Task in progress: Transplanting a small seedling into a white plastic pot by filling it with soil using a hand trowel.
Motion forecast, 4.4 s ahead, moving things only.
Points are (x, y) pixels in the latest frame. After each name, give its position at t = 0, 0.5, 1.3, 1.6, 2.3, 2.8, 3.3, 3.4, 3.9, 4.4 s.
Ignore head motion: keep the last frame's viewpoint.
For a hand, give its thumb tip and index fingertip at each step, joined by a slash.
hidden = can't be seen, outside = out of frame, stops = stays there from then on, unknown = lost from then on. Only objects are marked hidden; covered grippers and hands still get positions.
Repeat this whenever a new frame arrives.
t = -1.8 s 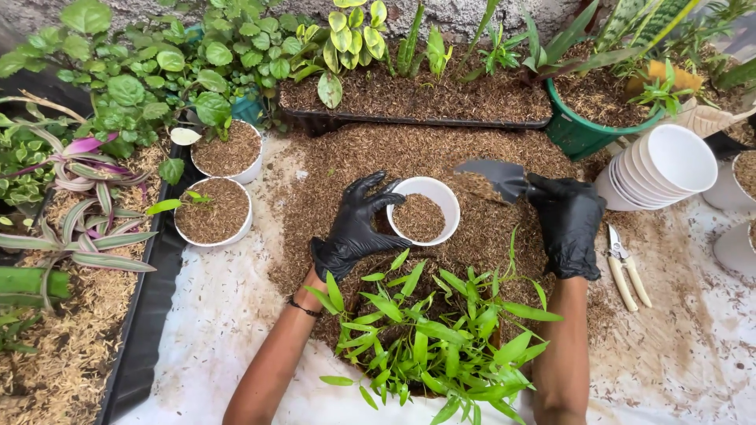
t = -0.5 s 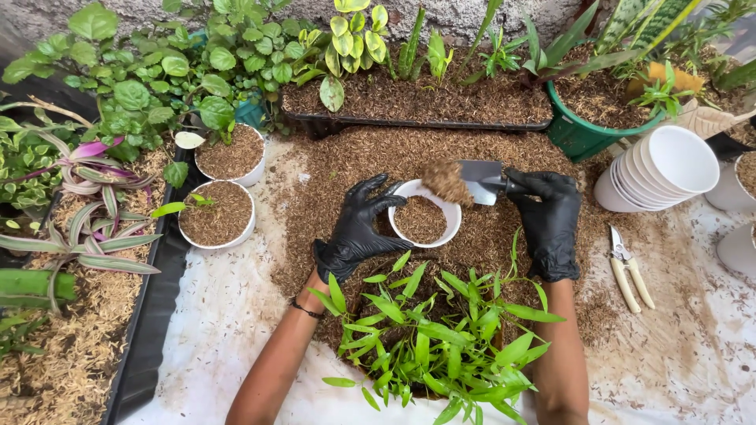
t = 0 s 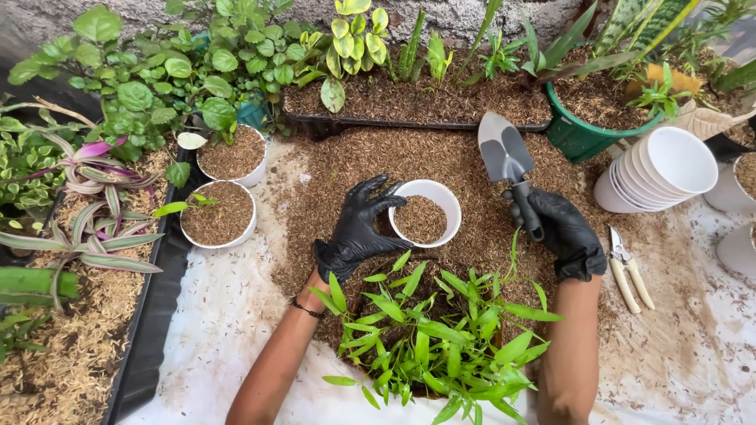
black hand trowel: (510, 168) (522, 185) (486, 199) (478, 201) (491, 198) (482, 202) (487, 195) (489, 198) (477, 203) (486, 199)
left hand: (417, 249)/(407, 200) (418, 250)/(409, 200) (417, 249)/(407, 200) (418, 250)/(409, 186) stops
right hand: (530, 194)/(516, 193) (460, 197)/(472, 181) (431, 221)/(437, 206) (462, 200)/(445, 203) (448, 196)/(446, 192) (431, 209)/(437, 198) (449, 220)/(449, 211) (451, 218)/(450, 210) (431, 220)/(433, 209) (441, 208)/(444, 197)

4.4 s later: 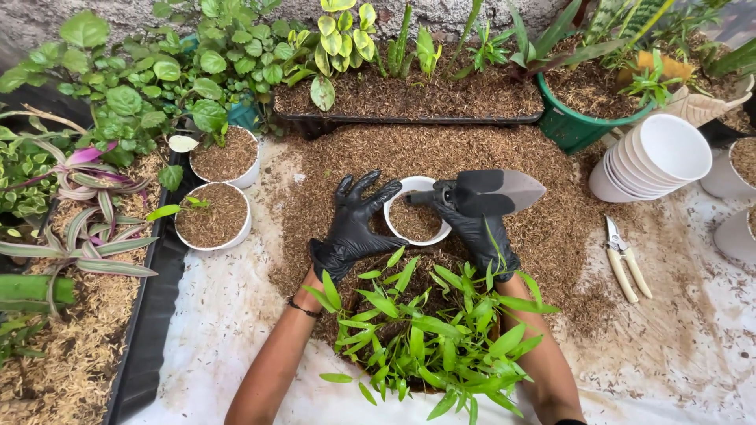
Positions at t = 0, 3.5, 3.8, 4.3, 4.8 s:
black hand trowel: (478, 194) (485, 189) (510, 166) (520, 195) (536, 199)
right hand: (433, 204)/(436, 193) (441, 202)/(448, 186) (494, 191)/(481, 184) (544, 215)/(536, 199) (567, 212)/(563, 193)

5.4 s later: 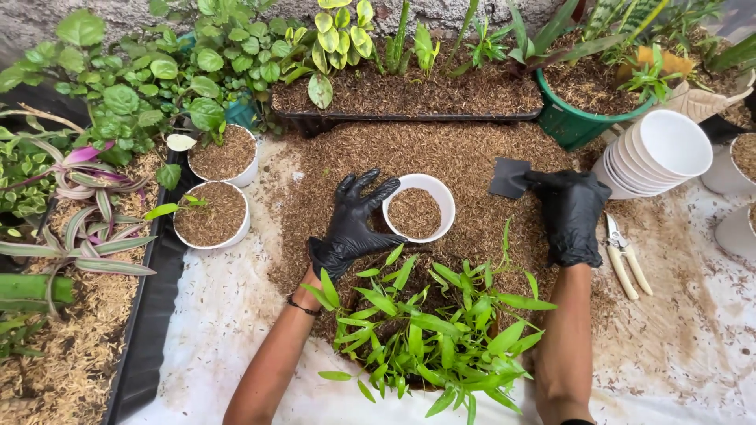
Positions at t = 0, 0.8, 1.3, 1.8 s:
black hand trowel: (513, 178) (481, 166) (577, 184) (530, 176)
right hand: (533, 182)/(528, 179) (499, 177)/(497, 171) (586, 197)/(575, 181) (550, 186)/(540, 176)

